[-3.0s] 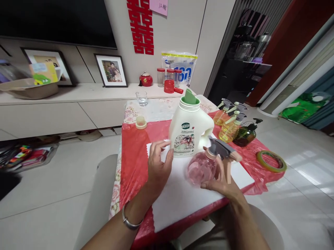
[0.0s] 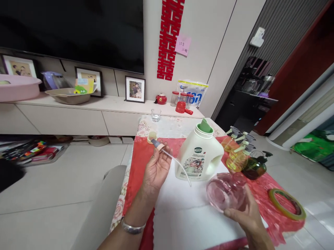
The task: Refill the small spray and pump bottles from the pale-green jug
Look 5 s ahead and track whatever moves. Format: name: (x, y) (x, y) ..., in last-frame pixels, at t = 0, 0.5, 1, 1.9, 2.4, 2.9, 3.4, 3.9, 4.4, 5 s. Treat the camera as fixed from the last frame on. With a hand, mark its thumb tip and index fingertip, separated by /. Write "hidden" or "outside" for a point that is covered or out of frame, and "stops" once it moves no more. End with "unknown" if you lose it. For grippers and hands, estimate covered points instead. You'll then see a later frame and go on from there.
clear pink spray bottle: (226, 192) (243, 141) (229, 130) (227, 122) (228, 114) (226, 111) (248, 146) (217, 202) (203, 192) (190, 181)
grey and pink spray head: (159, 146) (164, 149) (164, 149) (164, 149) (165, 149) (165, 149) (161, 148) (160, 149) (166, 153) (167, 152)
left hand: (157, 150)/(159, 140) (163, 152)/(165, 147) (164, 153)/(166, 147) (166, 153)/(166, 149) (166, 154)/(167, 148) (166, 154)/(167, 149) (162, 152)/(163, 147) (162, 151)/(163, 145) (168, 156)/(170, 150) (171, 157)/(173, 152)
right hand: (225, 206)/(230, 174) (233, 150)/(241, 124) (230, 137)/(225, 115) (238, 127)/(216, 112) (237, 115)/(213, 111) (232, 114)/(211, 111) (237, 160)/(241, 128) (215, 212)/(217, 179) (198, 201)/(206, 171) (186, 189)/(197, 163)

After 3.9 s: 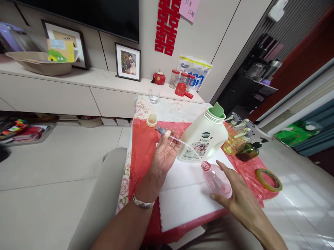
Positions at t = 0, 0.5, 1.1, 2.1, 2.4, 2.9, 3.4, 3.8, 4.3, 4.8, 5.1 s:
clear pink spray bottle: (217, 181) (208, 173) (199, 164) (196, 165) (193, 163) (197, 166) (198, 167) (197, 171) (195, 176) (185, 166) (164, 123)
grey and pink spray head: (164, 132) (172, 136) (172, 136) (171, 136) (166, 133) (169, 135) (170, 136) (170, 135) (172, 135) (171, 123) (156, 93)
left hand: (165, 135)/(167, 129) (176, 140)/(176, 133) (179, 141)/(180, 135) (177, 140)/(181, 136) (170, 137)/(175, 133) (174, 138)/(179, 136) (175, 139)/(180, 138) (177, 140)/(181, 139) (179, 143)/(185, 141) (190, 164)/(184, 134) (174, 125)/(165, 109)
right hand: (215, 189)/(219, 162) (203, 181)/(213, 155) (194, 171)/(206, 148) (195, 171)/(206, 150) (190, 176)/(211, 155) (195, 181)/(212, 159) (198, 181)/(220, 153) (214, 173)/(212, 155) (213, 176)/(201, 160) (209, 178)/(200, 154) (258, 161)/(260, 152)

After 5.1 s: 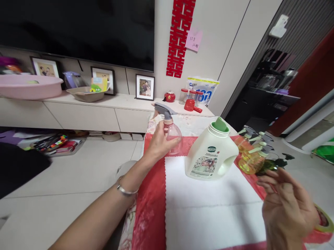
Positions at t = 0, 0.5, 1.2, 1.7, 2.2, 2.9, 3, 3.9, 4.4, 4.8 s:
clear pink spray bottle: (171, 138) (182, 134) stops
grey and pink spray head: (163, 112) (182, 121) stops
dark green pump bottle: (267, 167) (267, 167) (267, 167) (273, 169) (302, 174) (220, 225) (219, 223) (214, 207) (231, 199) (265, 166)
black pump head with white tube: (284, 160) (284, 160) (284, 160) (285, 159) outside (232, 192) (234, 199) (223, 175) (173, 145) (177, 155)
left hand: (180, 139)/(172, 125) (187, 137)/(182, 125) (181, 158)/(175, 143) (179, 170)/(177, 157) (178, 169)/(177, 158) (217, 200)/(223, 175) (218, 207)/(226, 185) (219, 191)/(216, 172) (177, 147)/(174, 145) (180, 158)/(178, 155)
right hand: (276, 180)/(278, 170) (276, 175)/(280, 173) (268, 173)/(297, 175) (259, 170)/(291, 168) (296, 176)/(317, 165) outside/(205, 181) unknown

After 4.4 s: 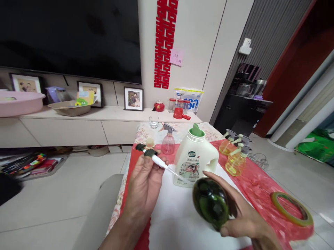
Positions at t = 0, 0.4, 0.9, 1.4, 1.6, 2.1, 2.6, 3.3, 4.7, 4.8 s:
dark green pump bottle: (211, 202) (237, 165) (220, 133) (215, 126) (213, 124) (208, 116) (207, 112) (231, 145) (190, 198) (190, 197)
black pump head with white tube: (149, 153) (159, 163) (161, 167) (161, 167) (161, 167) (161, 167) (162, 167) (160, 166) (169, 174) (168, 173)
left hand: (154, 155)/(152, 153) (163, 166)/(162, 163) (165, 170)/(166, 167) (166, 170)/(166, 168) (166, 170)/(166, 167) (166, 170)/(167, 167) (166, 171)/(167, 168) (165, 169)/(164, 168) (175, 181)/(177, 174) (174, 180)/(177, 174)
right hand: (224, 236)/(205, 173) (233, 176)/(244, 144) (221, 144)/(219, 115) (225, 133)/(207, 114) (227, 128)/(203, 117) (216, 118)/(198, 118) (212, 116)/(199, 117) (228, 159)/(231, 125) (189, 210)/(193, 179) (189, 209)/(193, 178)

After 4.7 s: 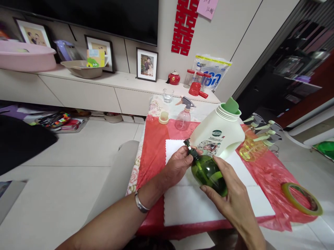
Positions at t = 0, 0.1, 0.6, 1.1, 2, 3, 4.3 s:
dark green pump bottle: (209, 174) (210, 174) (202, 169) (205, 171) (202, 167) (199, 170) (182, 148)
black pump head with white tube: (190, 149) (190, 148) (184, 143) (185, 144) (179, 141) (179, 143) (170, 124)
left hand: (194, 157)/(195, 150) (193, 156)/(195, 150) (188, 149)/(189, 146) (188, 151)/(191, 145) (182, 147)/(184, 142) (182, 149)/(185, 145) (176, 133)/(172, 126)
right hand: (205, 183)/(213, 158) (205, 182)/(214, 157) (197, 179)/(212, 152) (208, 178)/(217, 154) (223, 173)/(221, 152) (216, 177)/(207, 156) (211, 173)/(205, 160)

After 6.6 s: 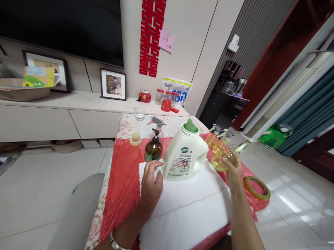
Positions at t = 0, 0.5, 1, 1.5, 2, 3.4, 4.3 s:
clear yellow spray bottle: (222, 160) (199, 220) (194, 220) (188, 220) (188, 217) (231, 159) (211, 120)
grey and green spray head: (238, 149) (209, 178) (192, 205) (187, 197) (182, 199) (150, 163) (148, 163)
left hand: (157, 171)/(161, 165) (189, 202)/(192, 186) (191, 225)/(193, 205) (188, 220)/(192, 198) (191, 221)/(190, 189) (151, 166)/(153, 160) (152, 167)/(155, 162)
right hand: (222, 156)/(228, 151) (217, 236)/(190, 190) unknown

